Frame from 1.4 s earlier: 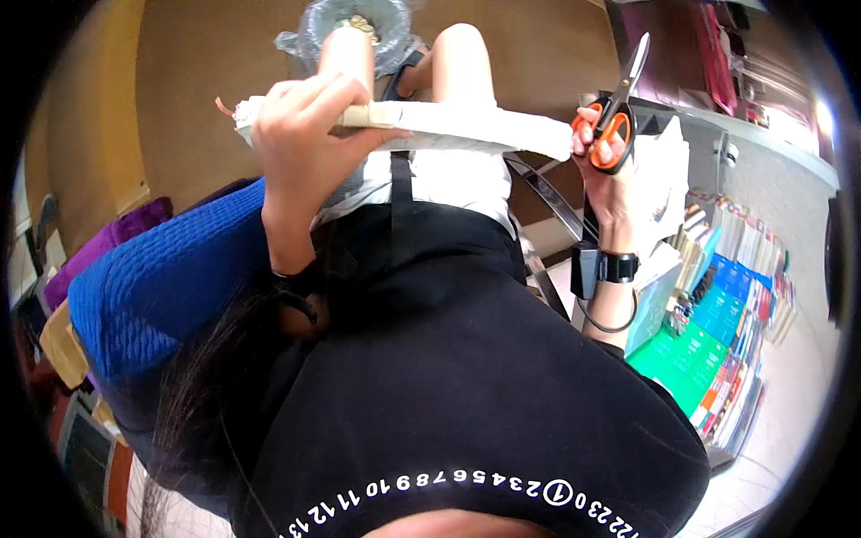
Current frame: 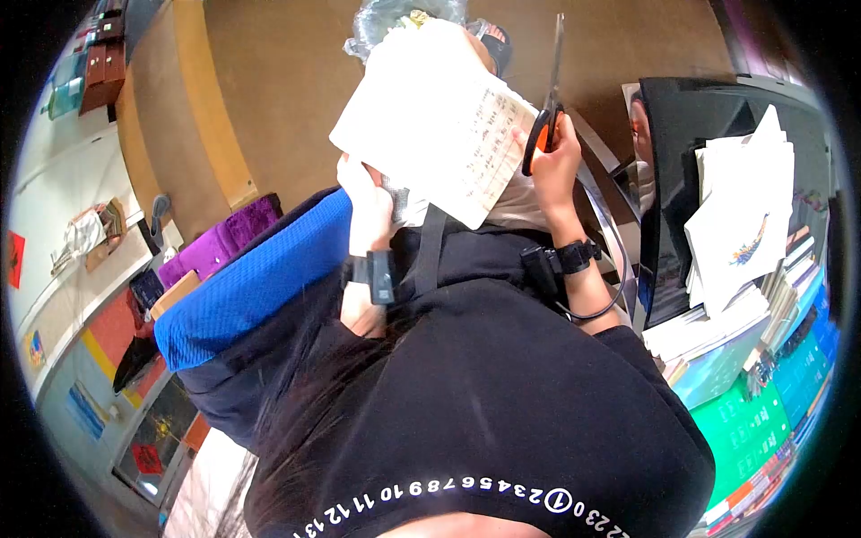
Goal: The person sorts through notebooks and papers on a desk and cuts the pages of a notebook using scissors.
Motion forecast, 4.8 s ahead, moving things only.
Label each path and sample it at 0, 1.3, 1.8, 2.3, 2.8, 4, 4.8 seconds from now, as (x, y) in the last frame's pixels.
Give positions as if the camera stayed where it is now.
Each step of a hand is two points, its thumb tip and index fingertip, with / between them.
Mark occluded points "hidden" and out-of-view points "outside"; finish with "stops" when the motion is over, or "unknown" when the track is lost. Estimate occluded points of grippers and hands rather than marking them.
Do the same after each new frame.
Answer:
worn white notebook: (433, 121) (445, 113) (361, 104) (356, 102) (349, 96) (359, 35) (341, 34)
orange and black scissors: (550, 105) (574, 113) (453, 101) (480, 86) (476, 68) (443, 45) (465, 78)
left hand: (357, 143)/(358, 138) (397, 108)/(397, 99) (328, 114)/(330, 101) (314, 106)/(320, 104) (302, 99)/(313, 100) (380, 14)/(380, 27) (348, 7)/(359, 8)
right hand: (515, 130)/(537, 130) (536, 133)/(553, 138) (439, 141)/(455, 131) (469, 106)/(466, 107) (461, 89)/(471, 97) (434, 70)/(447, 63) (470, 108)/(483, 89)

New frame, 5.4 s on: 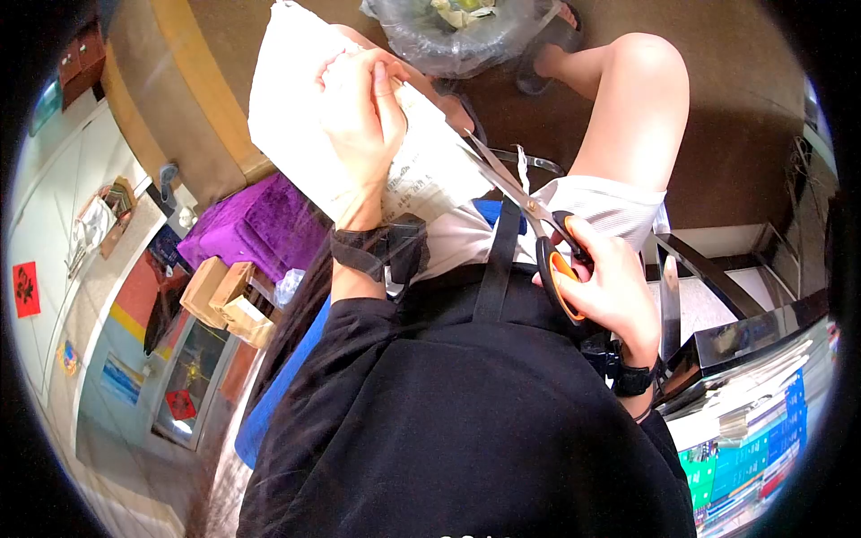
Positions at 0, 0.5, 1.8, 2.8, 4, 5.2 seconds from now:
worn white notebook: (361, 128) (349, 119) (328, 168) (350, 186) (358, 178) (361, 190)
orange and black scissors: (535, 213) (566, 137) (543, 89) (521, 244) (516, 226) (511, 224)
trash bin with clear plastic liner: (460, 20) (460, 20) (473, 52) (481, 62) stops
left hand: (381, 61)/(395, 60) (369, 61)/(381, 56) (332, 127)/(345, 123) (368, 111)/(373, 111) (382, 104)/(381, 99) (388, 116)/(385, 107)
right hand: (546, 273)/(562, 242) (540, 184)/(559, 176) (539, 84)/(557, 88) (515, 296)/(550, 259) (513, 267)/(532, 255) (505, 271)/(533, 249)

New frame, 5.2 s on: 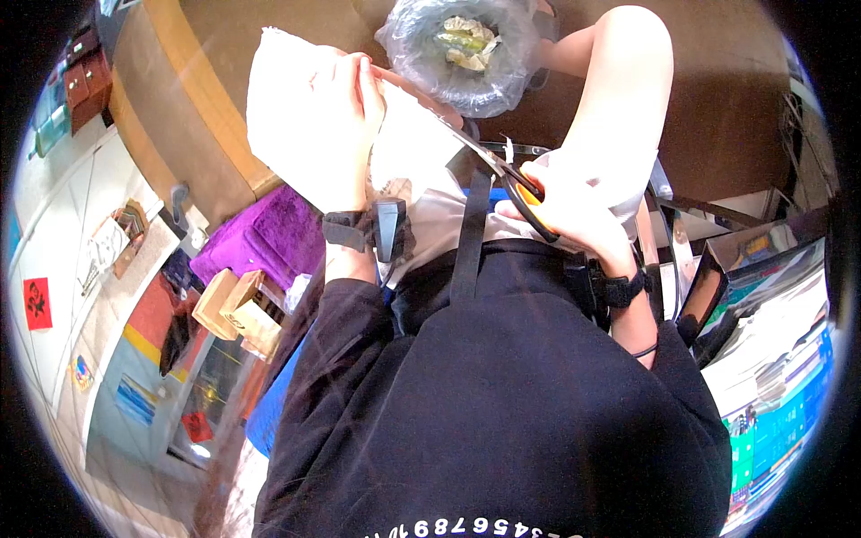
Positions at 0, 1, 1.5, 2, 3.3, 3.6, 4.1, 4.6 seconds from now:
orange and black scissors: (498, 167) (496, 162) (488, 153) (485, 151) (474, 136) (474, 133) (474, 133) (463, 123)
left hand: (366, 64)/(364, 59) (369, 65)/(371, 62) (374, 63)/(376, 60) (375, 64)/(376, 58) (359, 53)/(364, 52) (362, 53)/(363, 51) (359, 52)/(363, 52) (336, 54)/(342, 49)
right hand: (497, 210)/(526, 195) (505, 197)/(529, 196) (494, 193)/(524, 187) (494, 188)/(522, 186) (477, 171)/(509, 171) (478, 169)/(513, 170) (479, 171)/(511, 165) (467, 156)/(489, 149)

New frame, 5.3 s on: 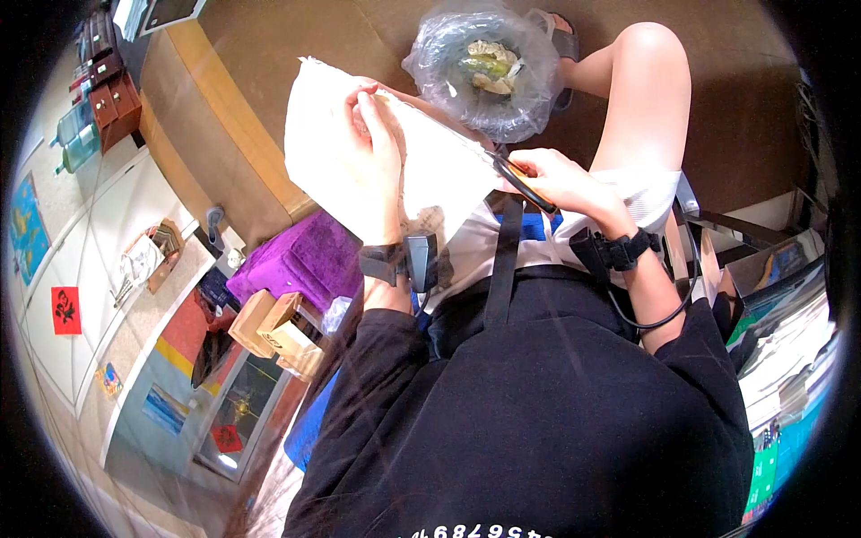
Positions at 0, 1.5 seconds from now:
orange and black scissors: (490, 156) (472, 139)
right hand: (498, 187)/(520, 189) (479, 168)/(491, 167)

